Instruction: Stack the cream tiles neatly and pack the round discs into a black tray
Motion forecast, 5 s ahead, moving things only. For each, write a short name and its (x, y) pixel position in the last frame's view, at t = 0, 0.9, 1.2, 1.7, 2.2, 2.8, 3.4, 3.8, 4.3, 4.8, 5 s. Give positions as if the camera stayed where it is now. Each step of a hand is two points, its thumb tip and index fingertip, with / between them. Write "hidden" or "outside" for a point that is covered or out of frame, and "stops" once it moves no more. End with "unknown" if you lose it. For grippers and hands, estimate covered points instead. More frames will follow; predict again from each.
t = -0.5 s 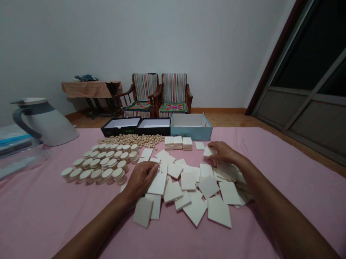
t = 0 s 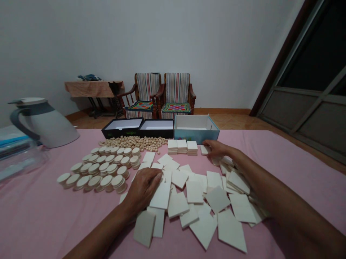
cream square tile: hidden (214, 159) (213, 158) (210, 160) (202, 147) (201, 148) (202, 148) (202, 148) (202, 148) (202, 148) hidden
cream square tile: (195, 192) (195, 192) (195, 192) (195, 192) (195, 192) (195, 192) (195, 192) (195, 192) (195, 191) (198, 173) (203, 148)
right hand: (209, 155)/(202, 146) (220, 168)/(213, 157) (217, 153)/(212, 148) (218, 167)/(211, 158) (205, 153)/(203, 144) (205, 156)/(201, 147) (221, 181)/(214, 174) (219, 179)/(212, 172) (204, 204)/(192, 184) (201, 182)/(195, 167) (202, 156)/(201, 144)

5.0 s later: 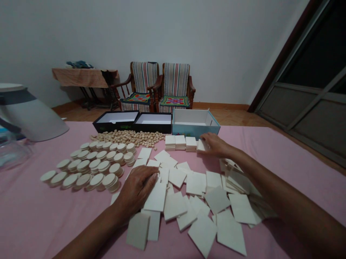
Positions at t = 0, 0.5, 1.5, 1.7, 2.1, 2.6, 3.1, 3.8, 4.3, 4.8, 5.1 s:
cream square tile: (195, 183) (195, 183) (201, 141) (201, 142) (201, 142) (201, 142) (201, 142) hidden hidden hidden hidden
cream square tile: hidden hidden (199, 181) (199, 181) (199, 181) (199, 181) (198, 181) (203, 141) stops
cream square tile: (214, 180) (214, 180) (214, 180) (214, 180) (214, 180) (214, 180) (214, 180) (214, 180) (214, 180) (214, 181) (205, 165)
right hand: (201, 154)/(200, 141) (202, 157)/(199, 152) (206, 147)/(202, 137) (209, 144)/(206, 137) (208, 149)/(207, 147) (208, 164)/(203, 160) (203, 193)/(197, 176) (203, 149)/(203, 138) (209, 155)/(205, 153) (220, 181)/(215, 175) (208, 163)/(204, 160)

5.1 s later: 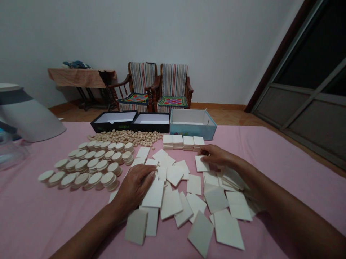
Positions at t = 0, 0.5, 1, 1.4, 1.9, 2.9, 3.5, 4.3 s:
cream square tile: (202, 163) (203, 159) (208, 146) (210, 147) (210, 147) (210, 147) (210, 147) hidden
cream square tile: (211, 178) (211, 178) (211, 178) (211, 178) (211, 178) (210, 176) (210, 177) (211, 145)
right hand: (205, 161)/(201, 159) (207, 165)/(202, 155) (213, 152)/(208, 143) (222, 161)/(220, 155) (222, 160)/(220, 153) (218, 180)/(209, 172) (212, 172)/(210, 174) (214, 140)/(211, 142)

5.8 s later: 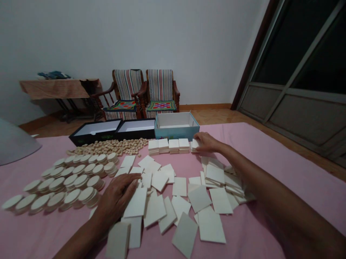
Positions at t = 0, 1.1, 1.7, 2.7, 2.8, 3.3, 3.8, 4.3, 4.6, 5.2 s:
cream square tile: (215, 173) (215, 176) (194, 142) (194, 144) (194, 144) (194, 144) hidden hidden hidden hidden
cream square tile: hidden hidden (206, 162) (205, 162) (205, 162) (205, 162) (194, 142) stops
left hand: (136, 183)/(140, 178) (157, 184)/(161, 181) (158, 186)/(162, 181) (158, 186)/(161, 181) (158, 187)/(161, 181) (158, 186)/(161, 181) (158, 186)/(161, 182) (158, 186)/(161, 182) (158, 186)/(161, 182) (150, 165)/(152, 164)
right hand: (197, 149)/(195, 141) (229, 184)/(207, 174) (196, 147)/(193, 139) (212, 163)/(204, 158) (212, 165)/(204, 159) (207, 169)/(202, 158) (194, 147)/(192, 139) (219, 160)/(210, 153) (225, 169)/(210, 158) (219, 170)/(208, 156)

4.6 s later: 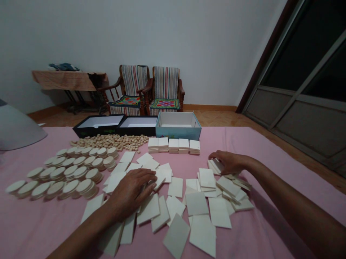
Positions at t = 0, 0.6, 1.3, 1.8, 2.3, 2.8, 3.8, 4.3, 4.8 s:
cream square tile: (217, 165) (213, 163) (213, 160) (171, 155) (150, 161) (153, 160) (149, 160) hidden hidden
cream square tile: hidden hidden hidden (173, 204) (173, 204) (173, 204) (174, 204) (152, 158) hidden
left hand: (154, 185)/(158, 181) (148, 163)/(150, 162) (160, 172)/(163, 167) (153, 170)/(162, 169) (141, 163)/(146, 160) (152, 168)/(154, 159) (129, 175)/(136, 171) (119, 188)/(131, 186) (101, 184)/(114, 182)
right hand: (224, 174)/(210, 161) (217, 174)/(207, 158) (215, 168)/(208, 154) (171, 165)/(169, 151) (163, 166)/(163, 161) (178, 177)/(173, 175) (184, 208)/(169, 200) (150, 166)/(154, 155) (137, 162)/(126, 159)

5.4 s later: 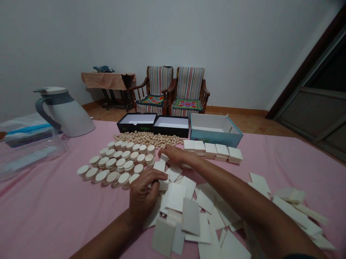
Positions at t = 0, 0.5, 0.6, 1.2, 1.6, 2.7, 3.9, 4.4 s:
cream square tile: (164, 157) (190, 157) (188, 160) (191, 161) (191, 161) hidden hidden hidden
cream square tile: hidden (188, 187) (188, 187) (188, 187) (187, 184) (191, 161) (189, 160) hidden
cream square tile: hidden hidden hidden hidden hidden hidden (199, 168) (189, 159)
left hand: (156, 181)/(167, 184) (158, 181)/(168, 184) (158, 182)/(168, 184) (159, 181)/(169, 183) (159, 182)/(169, 183) (179, 164)/(184, 151) (159, 183)/(164, 174) (157, 183)/(164, 176)
right hand: (168, 165)/(160, 156) (187, 167)/(185, 154) (186, 168)/(185, 155) (197, 195)/(184, 177) (190, 194)/(181, 175) (201, 170)/(193, 162) (195, 177)/(196, 163) (190, 176)/(187, 169)

